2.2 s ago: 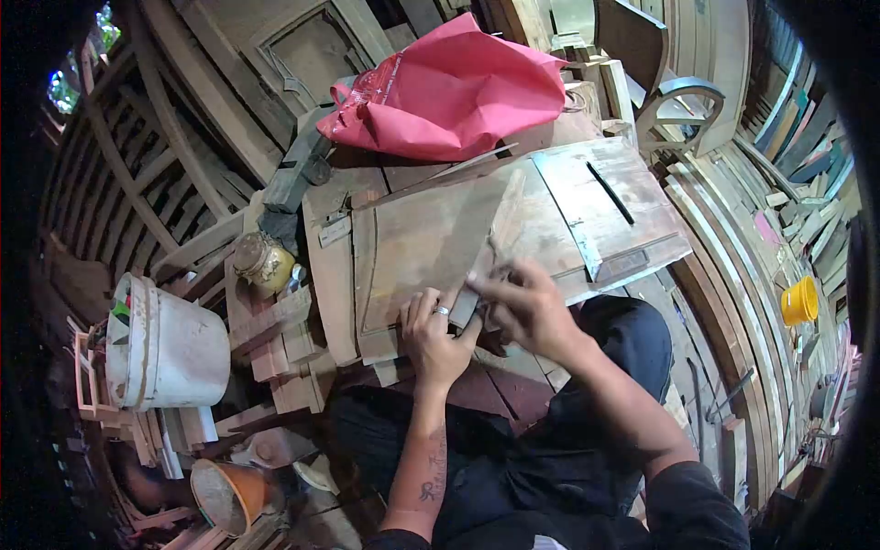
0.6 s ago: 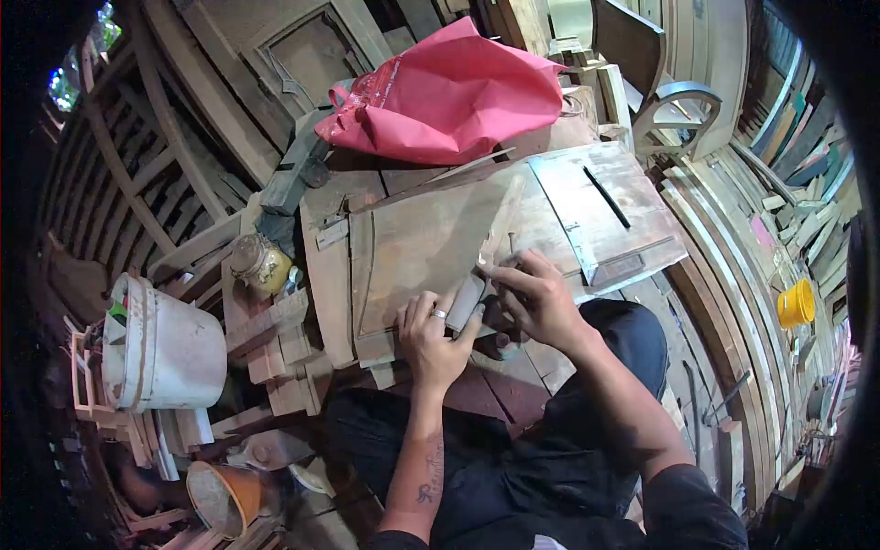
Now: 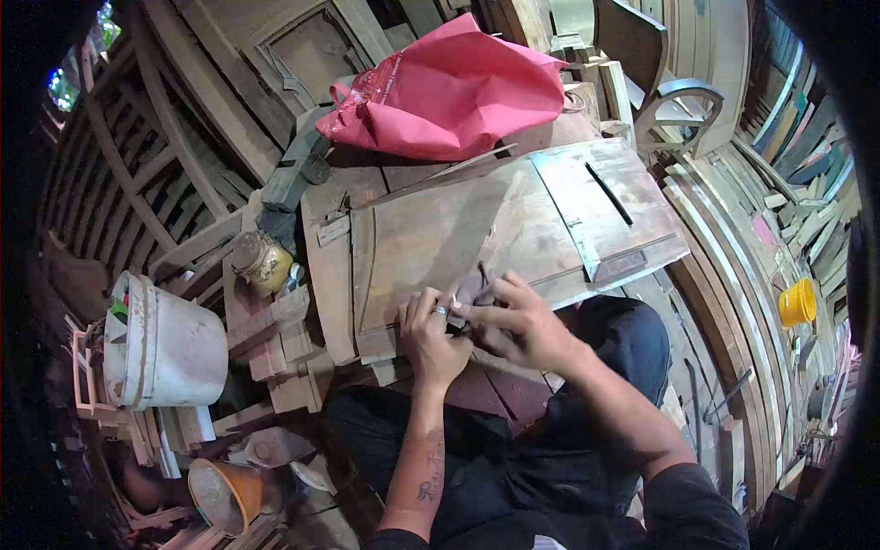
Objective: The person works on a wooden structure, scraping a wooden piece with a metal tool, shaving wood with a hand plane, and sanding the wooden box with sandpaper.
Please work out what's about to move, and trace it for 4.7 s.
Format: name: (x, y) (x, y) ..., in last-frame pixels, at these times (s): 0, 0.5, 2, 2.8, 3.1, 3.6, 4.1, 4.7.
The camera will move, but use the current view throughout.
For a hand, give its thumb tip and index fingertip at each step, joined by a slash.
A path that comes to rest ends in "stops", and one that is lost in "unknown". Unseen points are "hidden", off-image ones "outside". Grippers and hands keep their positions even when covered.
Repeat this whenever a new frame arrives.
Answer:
small metal scraping tool: (477, 305) (501, 283) (515, 274) (487, 302) (489, 295) (472, 316) (496, 299) (469, 324)
left hand: (472, 314)/(456, 296) (475, 312)/(459, 286) (472, 313)/(459, 288) (468, 315)/(459, 277) stops
right hand: (488, 329)/(460, 304) (504, 300)/(482, 268) (504, 295)/(492, 255) (488, 314)/(470, 283) (487, 311)/(473, 278) (476, 340)/(458, 312) (493, 314)/(480, 284) (471, 345)/(454, 318)

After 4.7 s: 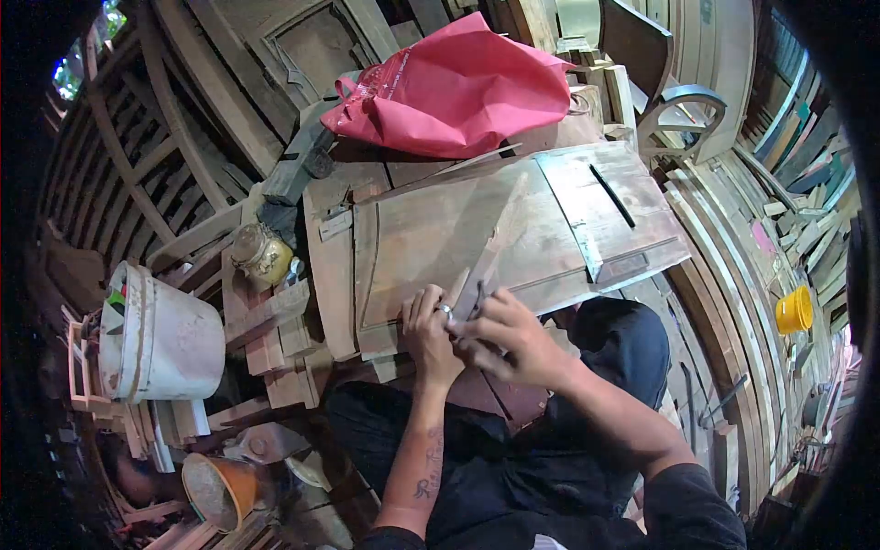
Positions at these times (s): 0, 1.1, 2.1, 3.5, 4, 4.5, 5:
small metal scraping tool: (473, 322) (487, 309) (490, 295) (478, 313) (485, 294) (479, 311) (474, 318)
right hand: (474, 342)/(458, 315) (481, 324)/(472, 295) (485, 319)/(481, 283) (477, 330)/(465, 292) (481, 310)/(476, 273) (477, 326)/(468, 290) (477, 336)/(466, 301)

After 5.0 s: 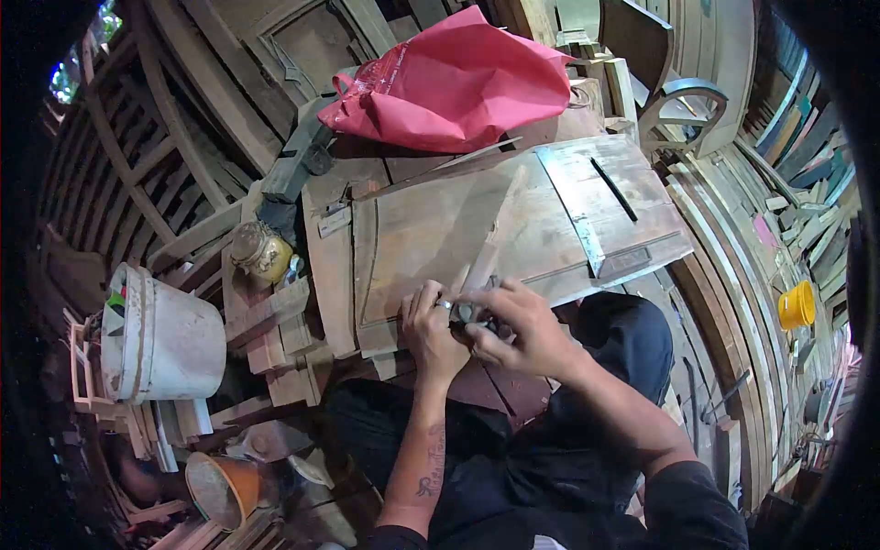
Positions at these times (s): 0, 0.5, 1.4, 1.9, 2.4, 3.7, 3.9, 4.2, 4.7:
small metal scraping tool: (474, 315) (491, 288) (475, 312) (474, 315) (488, 290) (484, 301) (486, 296) (480, 310) (494, 289)
right hand: (478, 333)/(466, 298) (487, 306)/(483, 269) (475, 328)/(466, 288) (475, 333)/(466, 295) (485, 307)/(482, 272) (480, 318)/(475, 283) (482, 313)/(476, 280) (478, 324)/(470, 293) (487, 308)/(485, 279)

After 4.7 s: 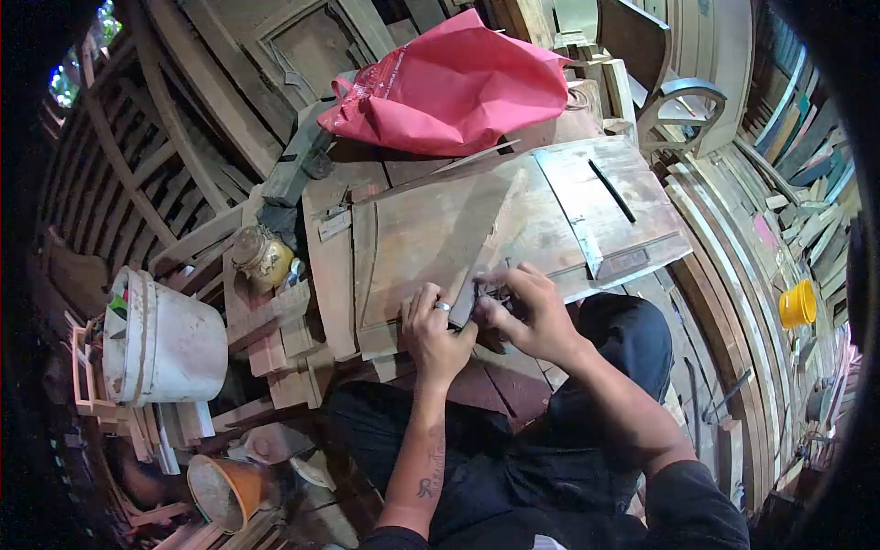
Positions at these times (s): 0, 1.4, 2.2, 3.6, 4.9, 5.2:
small metal scraping tool: (492, 291) (476, 316) (490, 301) (497, 284) (517, 275) (493, 285)
right hand: (485, 310)/(483, 281) (474, 330)/(463, 302) (486, 314)/(481, 288) (489, 295)/(488, 269) (502, 289)/(503, 263) (484, 297)/(484, 270)

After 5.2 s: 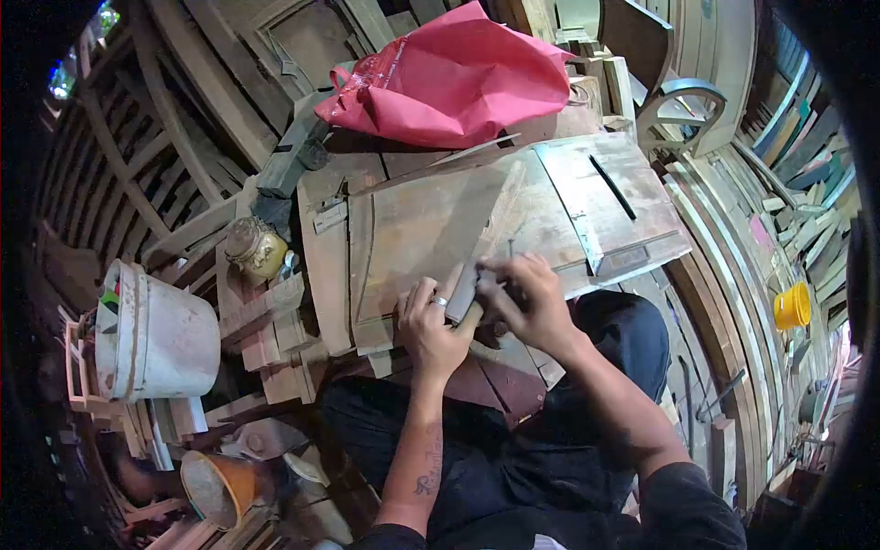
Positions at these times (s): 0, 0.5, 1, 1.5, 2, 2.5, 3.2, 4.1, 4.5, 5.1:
small metal scraping tool: (494, 280) (491, 280) (476, 305) (480, 302) (500, 272) (489, 286) (498, 271) (477, 307) (475, 313) (498, 272)
right hand: (484, 292)/(485, 264) (482, 292)/(482, 266) (471, 317)/(468, 293) (478, 315)/(472, 290) (494, 285)/(492, 256) (484, 298)/(481, 274) (489, 290)/(487, 267) (477, 324)/(468, 295) (472, 329)/(465, 300) (493, 282)/(491, 255)

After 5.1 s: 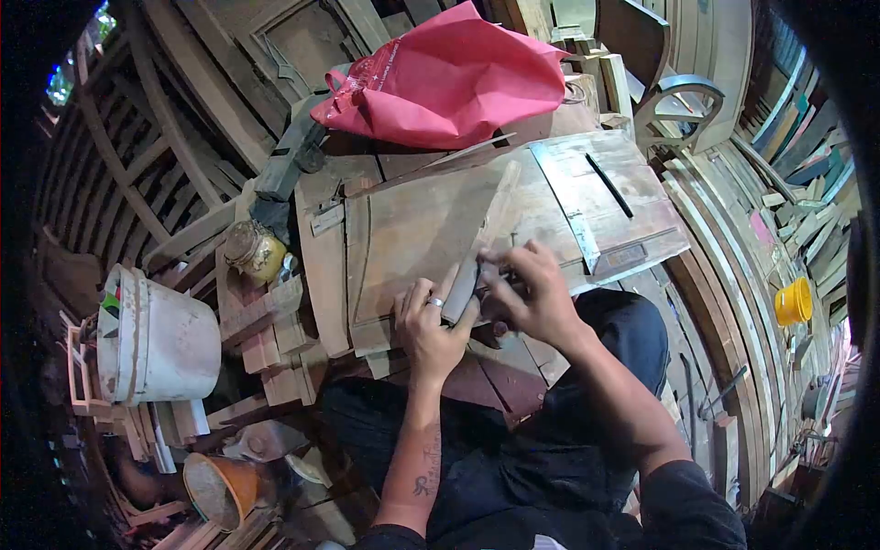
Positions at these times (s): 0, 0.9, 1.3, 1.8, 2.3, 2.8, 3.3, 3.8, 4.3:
small metal scraping tool: (494, 272) (492, 276) (498, 275) (474, 302) (481, 301) (481, 294) (490, 280) (486, 283) (474, 300)
right hand: (489, 282)/(486, 255) (486, 288)/(485, 263) (494, 286)/(490, 262) (472, 316)/(466, 285) (481, 313)/(472, 285) (478, 309)/(472, 284) (482, 298)/(477, 270) (481, 297)/(475, 268) (472, 311)/(465, 283)

